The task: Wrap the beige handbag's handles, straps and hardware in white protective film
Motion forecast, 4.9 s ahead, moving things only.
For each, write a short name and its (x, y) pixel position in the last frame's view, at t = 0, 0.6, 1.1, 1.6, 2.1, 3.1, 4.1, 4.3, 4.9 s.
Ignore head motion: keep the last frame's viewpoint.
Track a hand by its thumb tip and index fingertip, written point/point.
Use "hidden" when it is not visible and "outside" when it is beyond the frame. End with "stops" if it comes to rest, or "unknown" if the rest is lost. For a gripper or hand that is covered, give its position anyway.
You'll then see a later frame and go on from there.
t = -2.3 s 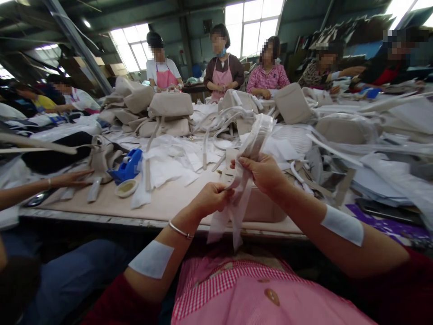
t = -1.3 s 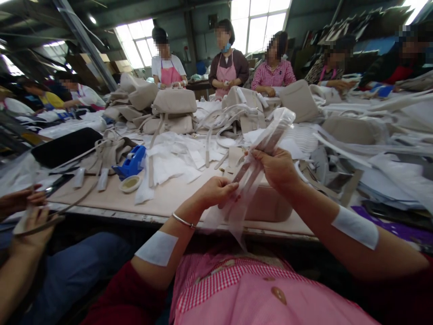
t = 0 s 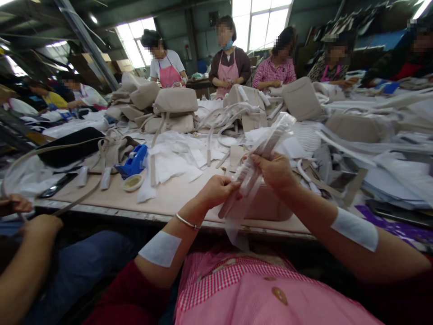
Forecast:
left hand: (240, 184)/(241, 195) (241, 183)/(238, 190) (245, 185)/(237, 188) (251, 188)/(246, 184) (247, 188)/(243, 186) (244, 187)/(241, 186) (253, 182)/(248, 182) (250, 180)/(247, 181) (251, 171)/(247, 173)
right hand: (251, 156)/(250, 154) (249, 157)/(247, 157) (260, 146)/(253, 148) (259, 158)/(252, 159) (253, 157)/(255, 166) (258, 147)/(260, 159) (254, 157)/(264, 167) (248, 166)/(258, 177) (252, 150)/(263, 163)

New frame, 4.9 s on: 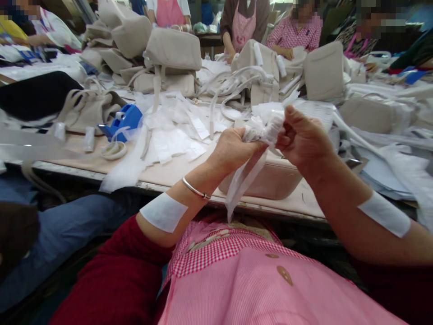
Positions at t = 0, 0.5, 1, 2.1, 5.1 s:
beige handbag: (267, 176) (263, 175) (267, 180) (258, 181) (259, 161)
long translucent film sleeve: (254, 149) (249, 152) (250, 154) (249, 153) outside
left hand: (268, 143)/(262, 145) (268, 138)/(260, 139) (263, 162)/(252, 163) (260, 156)/(255, 155) unknown
right hand: (278, 114)/(285, 134) (240, 171)/(246, 175) (265, 136)/(267, 144) (270, 145)/(266, 159) (253, 86)/(254, 86)

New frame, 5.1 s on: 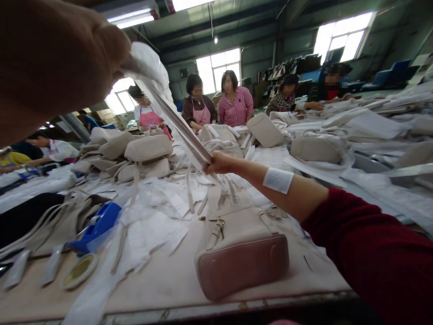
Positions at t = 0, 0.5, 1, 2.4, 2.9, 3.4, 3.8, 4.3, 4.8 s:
beige handbag: (238, 244) (236, 237) (236, 238) (229, 239) (227, 247) (224, 255) (233, 239) (232, 236) (222, 244)
long translucent film sleeve: (173, 113) (148, 125) (207, 158) (213, 179) stops
small white wrapping sheet: hidden hidden hidden hidden hidden hidden (267, 192) (267, 192) (260, 186)
right hand: (208, 173)/(209, 172) (222, 197)/(220, 195) (247, 189)/(250, 189) unknown

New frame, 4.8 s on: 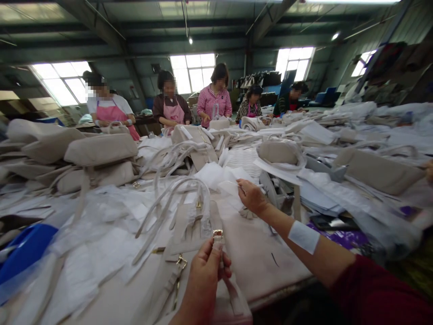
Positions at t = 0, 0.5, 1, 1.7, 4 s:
beige handbag: (189, 262) (189, 298) (190, 309) (185, 308) (193, 292)
small white wrapping sheet: (231, 190) (228, 225) (240, 246) (230, 255) (241, 249)
left hand: (222, 242)/(225, 242) (227, 238)/(215, 216) (238, 244)/(235, 241) (226, 237)/(234, 249) (242, 253)/(241, 250)
right hand: (240, 191)/(235, 189) (237, 241)/(231, 221) (236, 234)/(245, 238) (243, 255)/(227, 219) (292, 204)/(293, 210)

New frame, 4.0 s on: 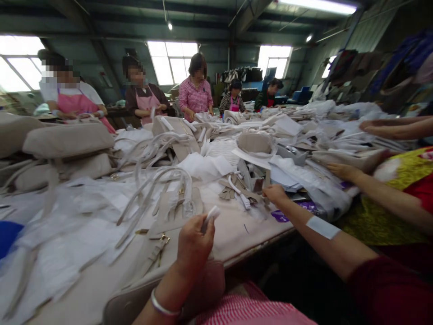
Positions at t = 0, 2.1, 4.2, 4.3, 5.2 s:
beige handbag: (169, 253) (178, 225) (168, 231) (166, 246) (167, 266)
small white wrapping sheet: (211, 217) (213, 222) (214, 213) (215, 215) (221, 215)
right hand: (259, 184)/(259, 188) (215, 203)/(222, 211) (261, 188)/(262, 194) unknown

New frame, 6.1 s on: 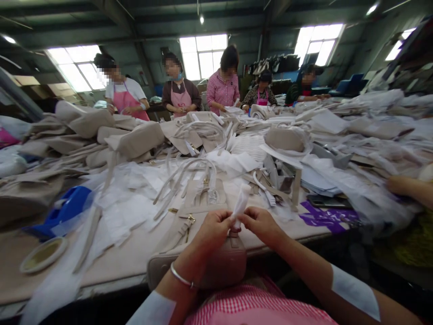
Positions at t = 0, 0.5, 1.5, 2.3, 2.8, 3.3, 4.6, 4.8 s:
beige handbag: (196, 237) (201, 240) (215, 255) (222, 242) (217, 230) (219, 227) (201, 261) (203, 262)
small white wrapping sheet: (240, 203) (234, 209) (244, 217) (244, 217) (244, 217) (244, 217) (244, 217) hidden
small white wrapping sheet: hidden hidden hidden hidden (230, 162) (218, 153) (187, 227) (188, 231)
left hand: (241, 216)/(241, 223) (228, 223)/(225, 222) (204, 236)/(205, 236) (204, 224)/(207, 237) (202, 222)/(206, 235) (200, 225)/(206, 234) (185, 229)/(188, 230) (185, 231)/(186, 229)
right hand: (237, 215)/(241, 221) (236, 212)/(244, 224) (191, 226)/(193, 222) (200, 212)/(204, 224) (236, 170)/(236, 166) (231, 152)/(228, 152) (180, 223)/(181, 217) (179, 223)/(183, 225)

